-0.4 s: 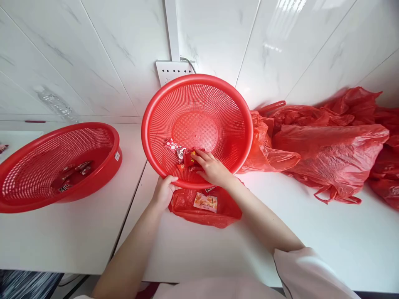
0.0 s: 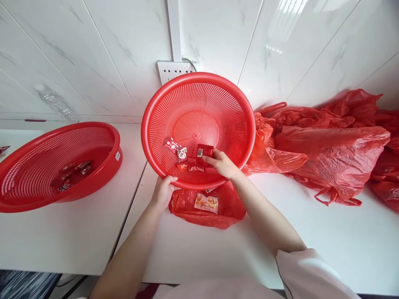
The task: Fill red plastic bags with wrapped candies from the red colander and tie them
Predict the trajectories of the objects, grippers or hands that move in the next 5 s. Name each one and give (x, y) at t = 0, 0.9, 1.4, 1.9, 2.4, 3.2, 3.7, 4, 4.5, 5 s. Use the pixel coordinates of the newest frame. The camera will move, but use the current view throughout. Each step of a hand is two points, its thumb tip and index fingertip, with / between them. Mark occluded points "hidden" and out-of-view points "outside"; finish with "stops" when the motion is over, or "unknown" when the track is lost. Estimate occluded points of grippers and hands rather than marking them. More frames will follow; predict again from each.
small red colander: (198, 130) (188, 128) (183, 126) (199, 122) (190, 125) (189, 128) (203, 129) (182, 123) (175, 121) (184, 123)
red packet with yellow lettering: (204, 151) (209, 158) (212, 198) stops
dark packet with black and white lettering: (196, 168) (196, 168) (196, 168) (197, 165) (205, 155) (197, 201) stops
small red and orange candy: (182, 166) (182, 166) (182, 166) (182, 166) (182, 166) (182, 166) (194, 165) (202, 165) (208, 166) hidden
dark red candy with white emblem: (182, 153) (182, 153) (182, 153) (182, 153) (182, 153) (182, 153) (182, 153) (182, 153) (182, 153) (194, 159)
left hand: (178, 177)/(179, 167) (173, 174)/(173, 167) (173, 173)/(173, 165) (179, 177)/(179, 166) (175, 175)/(175, 166) (177, 175)/(177, 167) (184, 180)/(185, 166) (173, 173)/(172, 163) (169, 171)/(169, 162) (174, 174)/(174, 162)
right hand: (203, 158)/(200, 152) (206, 166)/(202, 164) (211, 174)/(205, 171) (198, 168)/(193, 162) (208, 153)/(203, 152) (199, 172)/(194, 171) (195, 174)/(188, 168) (203, 166)/(195, 159) (206, 168)/(202, 167) (203, 164)/(199, 164)

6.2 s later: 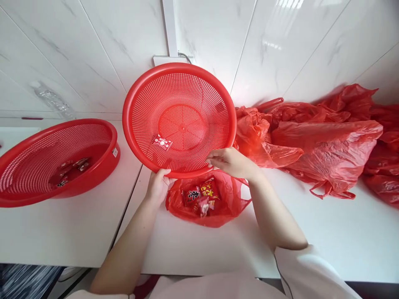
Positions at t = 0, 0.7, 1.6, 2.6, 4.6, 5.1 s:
small red colander: (180, 120) (204, 120) (158, 128) (163, 136) (182, 138) (182, 138)
large red colander: (59, 162) (59, 162) (59, 162) (40, 165) (41, 172) (46, 168)
red candy with white dots: (162, 142) (176, 164) (202, 148) (211, 213) stops
left hand: (171, 168)/(172, 158) (185, 179)/(183, 162) (156, 164)/(155, 160) (120, 164)/(106, 167) unknown
right hand: (209, 161)/(207, 166) (183, 172)/(175, 158) (203, 151)/(198, 138) (192, 160)/(190, 144) (112, 190)/(105, 176) unknown

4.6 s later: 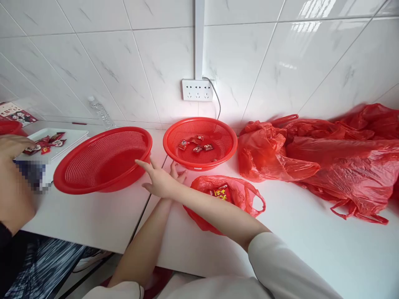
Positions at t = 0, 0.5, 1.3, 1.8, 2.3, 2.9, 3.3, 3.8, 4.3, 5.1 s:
large red colander: (104, 159) (116, 157) stops
red plastic bag: (223, 199) (223, 199) (224, 206) (267, 193) (240, 189) (244, 180) (241, 176) (231, 178) (234, 182) (247, 205)

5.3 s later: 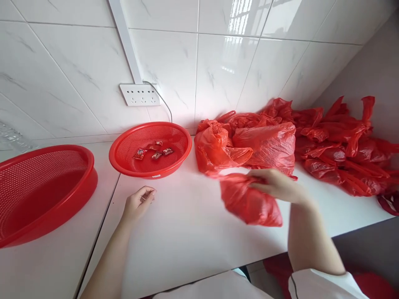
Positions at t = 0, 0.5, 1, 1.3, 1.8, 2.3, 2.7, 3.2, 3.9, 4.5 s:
red plastic bag: (251, 201) (280, 192) (310, 183) stops
red plastic bag: hidden hidden hidden (215, 142) (237, 124) (176, 179) (176, 190) (166, 193) (169, 196) (174, 202)
left hand: (155, 193)/(155, 194) (156, 194)/(156, 196) (156, 197)/(158, 197) (156, 199)/(158, 200) (157, 199)/(159, 201) (184, 201)/(178, 177) (163, 200)/(161, 203) (156, 200)/(159, 208) (176, 213)/(182, 213) (163, 223)/(173, 206)

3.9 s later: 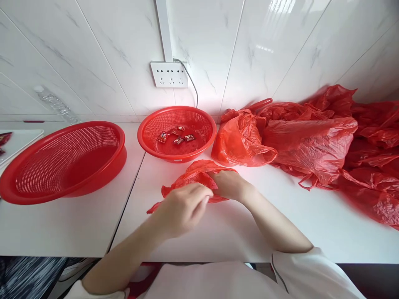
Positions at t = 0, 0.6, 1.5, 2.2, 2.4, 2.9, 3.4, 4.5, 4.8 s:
small red colander: (176, 134) (176, 134) (176, 134) (176, 134) (176, 132) (164, 118) (184, 123) (185, 125) (194, 128)
red plastic bag: (195, 179) (197, 185) (194, 197) (193, 193) stops
small red and gold candy: hidden hidden hidden hidden hidden (182, 139) hidden (197, 167) (195, 203)
left hand: (199, 196)/(203, 197) (182, 201)/(191, 188) (192, 193)/(196, 180) unknown
right hand: (213, 187)/(209, 179) (220, 177)/(219, 180) (203, 192)/(195, 183) (208, 159)/(203, 154) (209, 157)/(204, 155) (210, 150)/(206, 147) (193, 162)/(193, 148) (198, 161)/(193, 162) (193, 162)/(187, 157)

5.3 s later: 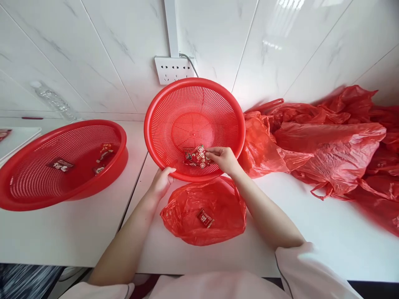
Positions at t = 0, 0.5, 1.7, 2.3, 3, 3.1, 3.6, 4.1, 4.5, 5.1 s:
red packet with gold circles: (199, 156) (203, 155) (199, 202) stops
dark red candy with white emblem: hidden hidden (200, 160) (208, 157) (205, 217) stops
small red and white candy: hidden hidden hidden (206, 169) (205, 165) (204, 165) (204, 162) (204, 199) stops
small dark wrapped candy: hidden hidden hidden hidden (194, 166) (194, 166) (194, 166) (194, 166) (196, 164) (204, 164)
left hand: (177, 168)/(181, 162) (174, 167)/(176, 155) (174, 168)/(176, 158) (175, 168)/(180, 161) stops
right hand: (206, 154)/(203, 151) (209, 152)/(204, 148) (207, 163)/(202, 163) (207, 159)/(209, 156) (205, 169)/(202, 170) (204, 163)/(201, 161) (206, 163)/(200, 162) (210, 179)/(201, 180) (197, 170)/(192, 161) (209, 166)/(207, 161)

